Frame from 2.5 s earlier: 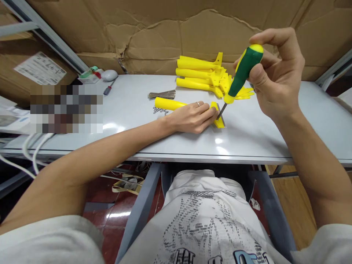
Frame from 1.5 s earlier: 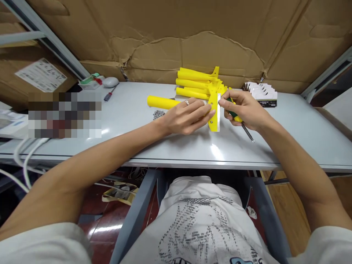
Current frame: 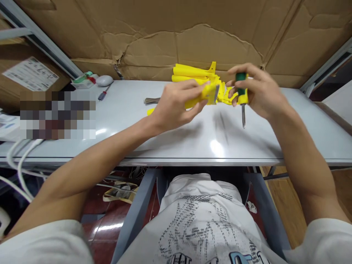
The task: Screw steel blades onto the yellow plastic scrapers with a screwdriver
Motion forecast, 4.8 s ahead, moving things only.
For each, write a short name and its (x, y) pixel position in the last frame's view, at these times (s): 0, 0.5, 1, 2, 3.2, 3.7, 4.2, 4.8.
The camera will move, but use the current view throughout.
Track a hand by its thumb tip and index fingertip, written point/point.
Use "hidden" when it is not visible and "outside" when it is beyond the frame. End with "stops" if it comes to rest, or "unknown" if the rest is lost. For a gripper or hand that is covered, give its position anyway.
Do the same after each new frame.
green and yellow screwdriver: (242, 94) (239, 87) (229, 99) (222, 97) (224, 95) (223, 92) (228, 87) (225, 92)
yellow plastic scraper with blade: hidden (199, 118) (197, 117) (197, 115) (197, 114) (196, 113) stops
right hand: (229, 89)/(230, 78) (231, 73)/(247, 65) (220, 88)/(230, 77) (227, 102)/(235, 75) (217, 111)/(221, 73) (212, 105)/(220, 70) (219, 97)/(227, 60) (216, 100)/(224, 67)

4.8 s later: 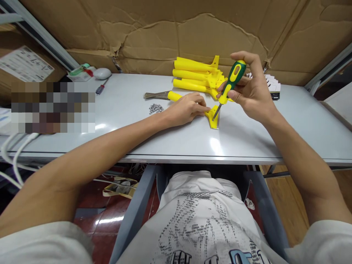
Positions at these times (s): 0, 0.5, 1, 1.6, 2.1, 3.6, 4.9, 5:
yellow plastic scraper with blade: (197, 108) (197, 108) (197, 108) (197, 108) (197, 108) (206, 116) stops
left hand: (205, 111)/(211, 112) (205, 111)/(212, 113) (206, 112)/(211, 114) (203, 110)/(211, 112) (203, 110)/(210, 111) (168, 118)/(165, 110) (219, 119)/(219, 121) (219, 119)/(219, 121)
right hand: (220, 95)/(229, 60) (219, 98)/(228, 63) (223, 99)/(224, 68) (215, 96)/(222, 67) (217, 96)/(224, 64) (225, 109)/(216, 100) (227, 97)/(218, 98) (226, 98)/(218, 98)

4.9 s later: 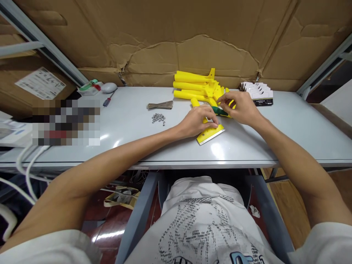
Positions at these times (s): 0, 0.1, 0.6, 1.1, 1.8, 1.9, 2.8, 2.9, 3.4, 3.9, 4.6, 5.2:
yellow plastic scraper with blade: (205, 121) (205, 120) (204, 121) (203, 121) (200, 115) (200, 115) (195, 103) (195, 102) (193, 101) (193, 99) (194, 101) (194, 102)
left hand: (217, 125)/(217, 127) (217, 125)/(217, 127) (209, 118)/(214, 122) (197, 117)/(209, 122) (197, 114)/(205, 115) (197, 113)/(204, 114) (196, 105)/(200, 105) (197, 105)/(200, 105) (195, 104)/(201, 105) (195, 103)/(201, 101) (200, 109)/(211, 104) (201, 111)/(213, 104)
right hand: (223, 105)/(216, 105) (223, 106)/(216, 106) (219, 112)/(216, 113) (215, 132)/(216, 133) (216, 118)/(216, 119) (216, 117)/(216, 118) (216, 108)/(215, 107) (215, 107)/(216, 107) (209, 108)/(220, 93) (209, 103)/(215, 100) (212, 96)/(221, 95) (215, 98)/(224, 99)

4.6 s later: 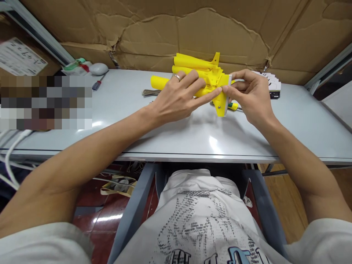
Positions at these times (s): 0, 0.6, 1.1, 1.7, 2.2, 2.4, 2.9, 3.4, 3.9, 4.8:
yellow plastic scraper with blade: (195, 89) (195, 90) (182, 73) (161, 47) (183, 75) (188, 88) (191, 91) (190, 90) (190, 88) (191, 86)
right hand: (218, 82)/(227, 83) (221, 85)/(230, 88) (198, 108)/(197, 113) (171, 109)/(168, 114) (217, 75)/(214, 79) (210, 84)/(206, 85) (210, 86)/(204, 87) (207, 87)/(212, 87) (208, 85)/(211, 87) (215, 91)/(217, 81)

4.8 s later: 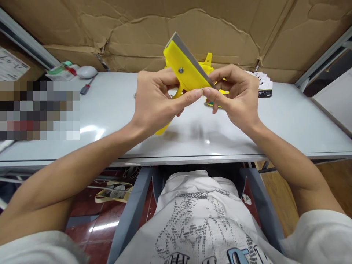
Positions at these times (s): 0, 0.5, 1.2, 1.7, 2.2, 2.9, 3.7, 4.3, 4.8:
green and yellow screwdriver: (220, 106) (220, 106) (226, 77) (224, 76) (222, 75) (214, 71) (219, 77) (217, 76) (218, 74)
yellow plastic scraper with blade: (181, 88) (182, 105) (184, 110) stops
left hand: (212, 91)/(198, 90) (200, 108)/(188, 111) (200, 116)/(194, 117) (202, 115)/(195, 116) (201, 115)/(195, 117) (202, 117)/(196, 115) (201, 117)/(195, 116) (202, 116)/(195, 116) (201, 112)/(195, 114)
right hand: (205, 93)/(208, 82) (215, 94)/(218, 88) (224, 73)/(239, 46) (220, 81)/(237, 47) (216, 83)/(233, 48) (207, 86)/(223, 38) (226, 70)/(231, 50) (193, 79)/(205, 36) (214, 86)/(221, 35)

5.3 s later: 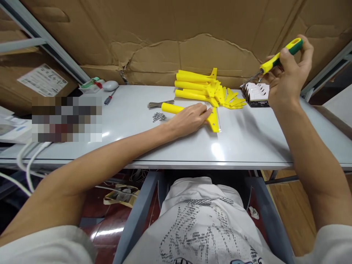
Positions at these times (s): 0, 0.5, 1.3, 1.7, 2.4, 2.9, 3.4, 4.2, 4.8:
green and yellow screwdriver: (276, 60) (243, 86) (234, 94) (228, 92) (229, 93) (234, 91) (235, 92) (233, 93) (231, 94)
yellow plastic scraper with blade: (196, 114) (203, 123) stops
left hand: (206, 118)/(209, 114) (209, 128)/(215, 121) (208, 126)/(210, 122) stops
right hand: (282, 54)/(299, 42) (241, 81)/(255, 69) (225, 99)/(243, 74) (224, 108)/(235, 66) (219, 104)/(239, 73) (225, 98)/(244, 72) (226, 100)/(241, 71) (229, 104)/(236, 73) (221, 109)/(234, 75)

